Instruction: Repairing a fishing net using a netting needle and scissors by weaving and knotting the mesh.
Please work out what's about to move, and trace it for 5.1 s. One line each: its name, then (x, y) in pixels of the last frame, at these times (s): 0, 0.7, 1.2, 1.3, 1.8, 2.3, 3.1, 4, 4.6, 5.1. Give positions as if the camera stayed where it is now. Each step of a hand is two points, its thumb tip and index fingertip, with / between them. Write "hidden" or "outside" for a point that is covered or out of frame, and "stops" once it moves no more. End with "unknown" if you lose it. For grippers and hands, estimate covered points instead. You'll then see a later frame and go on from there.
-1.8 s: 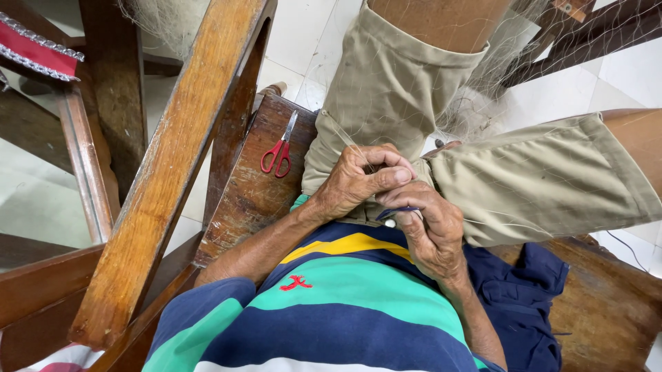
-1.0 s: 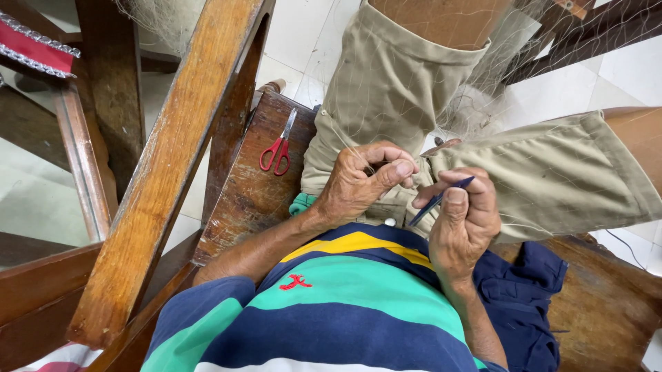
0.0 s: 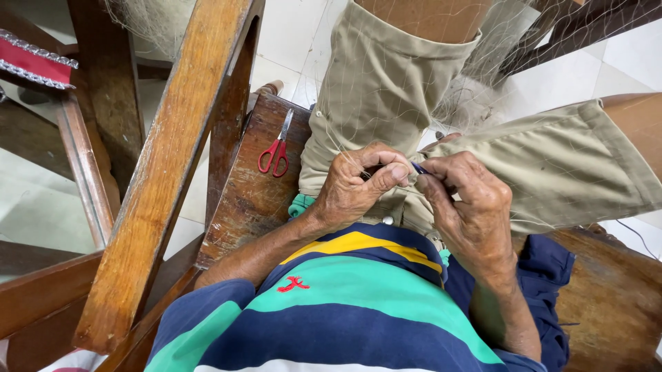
blue netting needle: (421, 169) (426, 173) (414, 174) (417, 173) (426, 160) (448, 142) (458, 130) (489, 107) (512, 104) (533, 88)
left hand: (407, 161)/(410, 166) (396, 165)/(400, 172) (400, 159)/(405, 160) (400, 158)/(407, 159) (409, 171)/(406, 160) (408, 169)/(406, 167) (404, 168)/(404, 167) (388, 146)/(395, 146) (373, 144)/(383, 148) (368, 155)/(369, 161)
right hand: (421, 169)/(422, 166) (421, 171)/(418, 167) (406, 173)/(417, 155) (407, 170)/(416, 150) (420, 146)/(413, 140) (459, 119)/(453, 113) (497, 98)/(490, 96) (535, 82)/(530, 83) (561, 79)/(541, 74) (574, 83)/(568, 62)

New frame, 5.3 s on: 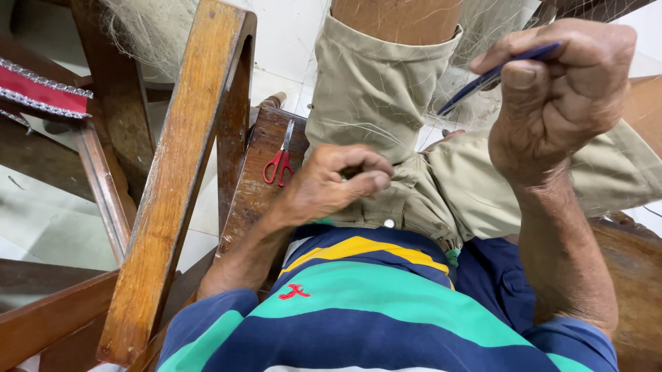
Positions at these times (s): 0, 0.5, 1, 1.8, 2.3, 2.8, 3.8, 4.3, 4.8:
blue netting needle: (494, 74) (528, 57) (532, 61) (527, 74) (545, 75) (565, 70) (507, 163) (504, 170) (549, 175)
clear nylon fishing net: (451, 70) (455, 70) (457, 68) (476, 60) (470, 64) (469, 67) (462, 75) stops
left hand: (385, 182)/(389, 174) (402, 141)/(417, 142) (391, 144)/(405, 141) (473, 111)/(477, 93) (456, 113)/(456, 107) (423, 142)/(428, 139) (392, 163)/(400, 156) (392, 161)/(402, 159) (390, 155)/(406, 161)
right hand: (528, 67)/(527, 49) (611, 13)/(561, 25) (599, 35)/(562, 28) (577, 47)/(537, 51) (612, 58)/(574, 55) outside/(614, 47) (546, 141)/(531, 140) (502, 156)/(499, 143) (574, 173)/(572, 167)

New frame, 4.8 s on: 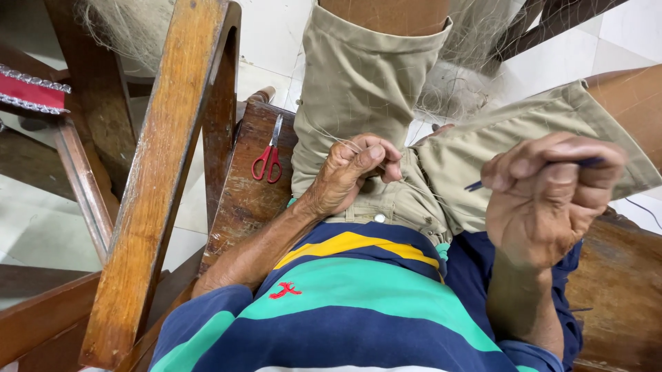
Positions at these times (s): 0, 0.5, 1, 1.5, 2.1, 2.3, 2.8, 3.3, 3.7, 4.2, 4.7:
blue netting needle: (538, 170) (486, 196) (462, 167) (464, 154) (467, 161) (471, 160) (479, 161) (461, 148) (462, 141) (478, 124) (463, 104)
left hand: (380, 151)/(396, 157) (380, 162)/(390, 161) (369, 156)/(377, 159) (392, 160)/(395, 157) (387, 158)/(388, 159) (385, 157)/(387, 157) (384, 156)/(386, 158) (384, 154)/(384, 160) (376, 156)/(380, 154) (361, 144)/(372, 145) (361, 157)/(369, 163)
right hand: (562, 168)/(561, 162) (503, 182)/(494, 175) (451, 157)/(442, 153) (439, 157)/(443, 139) (436, 152)/(440, 158) (439, 150)/(445, 155) (451, 149)/(454, 156) (448, 118)/(451, 129) (439, 123)/(449, 123) (473, 124)/(467, 120) (446, 102)/(448, 100)

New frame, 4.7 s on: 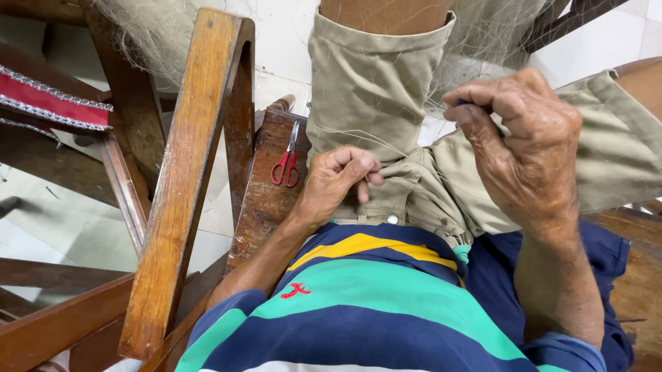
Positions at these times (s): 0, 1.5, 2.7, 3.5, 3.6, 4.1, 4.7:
blue netting needle: (465, 103) (417, 188) (396, 147) (411, 134) (411, 134) (440, 161) (482, 151)
left hand: (369, 161)/(379, 167) (409, 194)/(419, 185) (389, 151)/(391, 145) (398, 140)/(400, 134) (397, 140)/(400, 135) (421, 154)/(435, 151) (406, 183)/(396, 174)
right hand: (448, 103)/(450, 100) (432, 184)/(433, 178) (435, 158)/(436, 173) (434, 162)/(435, 176) (436, 163)/(436, 177) (434, 148)/(440, 147) (519, 168)/(515, 146)

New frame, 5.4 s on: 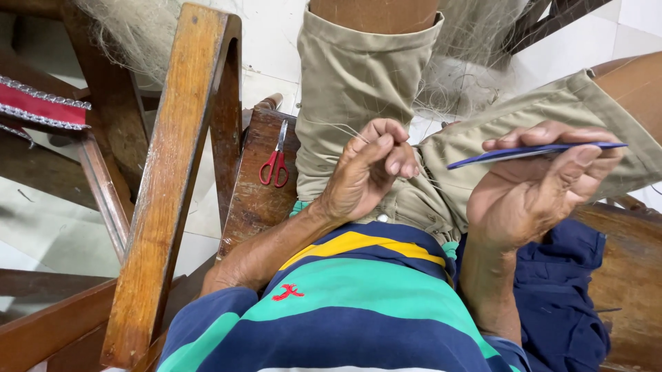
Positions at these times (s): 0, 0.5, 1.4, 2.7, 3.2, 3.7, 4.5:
blue netting needle: (533, 151) (539, 177) (520, 178) (545, 167) (546, 167) (550, 157) (545, 164)
clear nylon fishing net: (445, 70) (446, 72) (485, 55) (446, 74) stops
left hand: (388, 141)/(401, 139) (422, 146)/(429, 141) (420, 158)/(416, 141) (393, 136)/(399, 149) (391, 141)/(396, 152) (389, 140)/(398, 145) (407, 151)/(407, 157)
right hand: (583, 151)/(575, 140) (597, 187)/(590, 168) (568, 176)/(546, 165) (590, 167)/(567, 156) (584, 165)/(561, 155) (591, 148)/(570, 140) (573, 156)/(554, 149)

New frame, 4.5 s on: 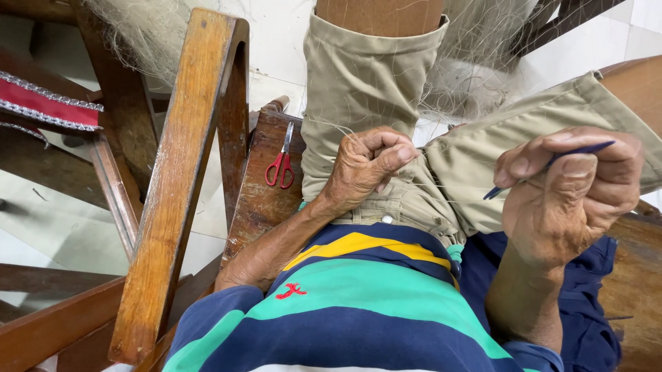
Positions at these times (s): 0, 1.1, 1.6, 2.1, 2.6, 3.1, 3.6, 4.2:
blue netting needle: (548, 163) (566, 168) (549, 191) (561, 184) (608, 190) (519, 216) (543, 215) (513, 207)
red-handled scissors: (282, 158) (282, 158) (282, 158) (288, 156) (282, 155) (442, 222) (470, 207) (440, 183)
left hand: (410, 151)/(411, 157) (366, 138)/(384, 132) (295, 149)/(280, 148) (296, 164)/(280, 157) (283, 141)/(279, 145) (433, 237)/(416, 224) (444, 216)/(424, 196) (426, 193)/(431, 162)
right hand: (577, 155)/(558, 148) (593, 159)/(571, 146) (607, 159)/(568, 155) (590, 174)/(569, 161) (656, 191)/(607, 185) (502, 205)/(496, 175) (511, 193)/(501, 196) (474, 191)/(496, 166)

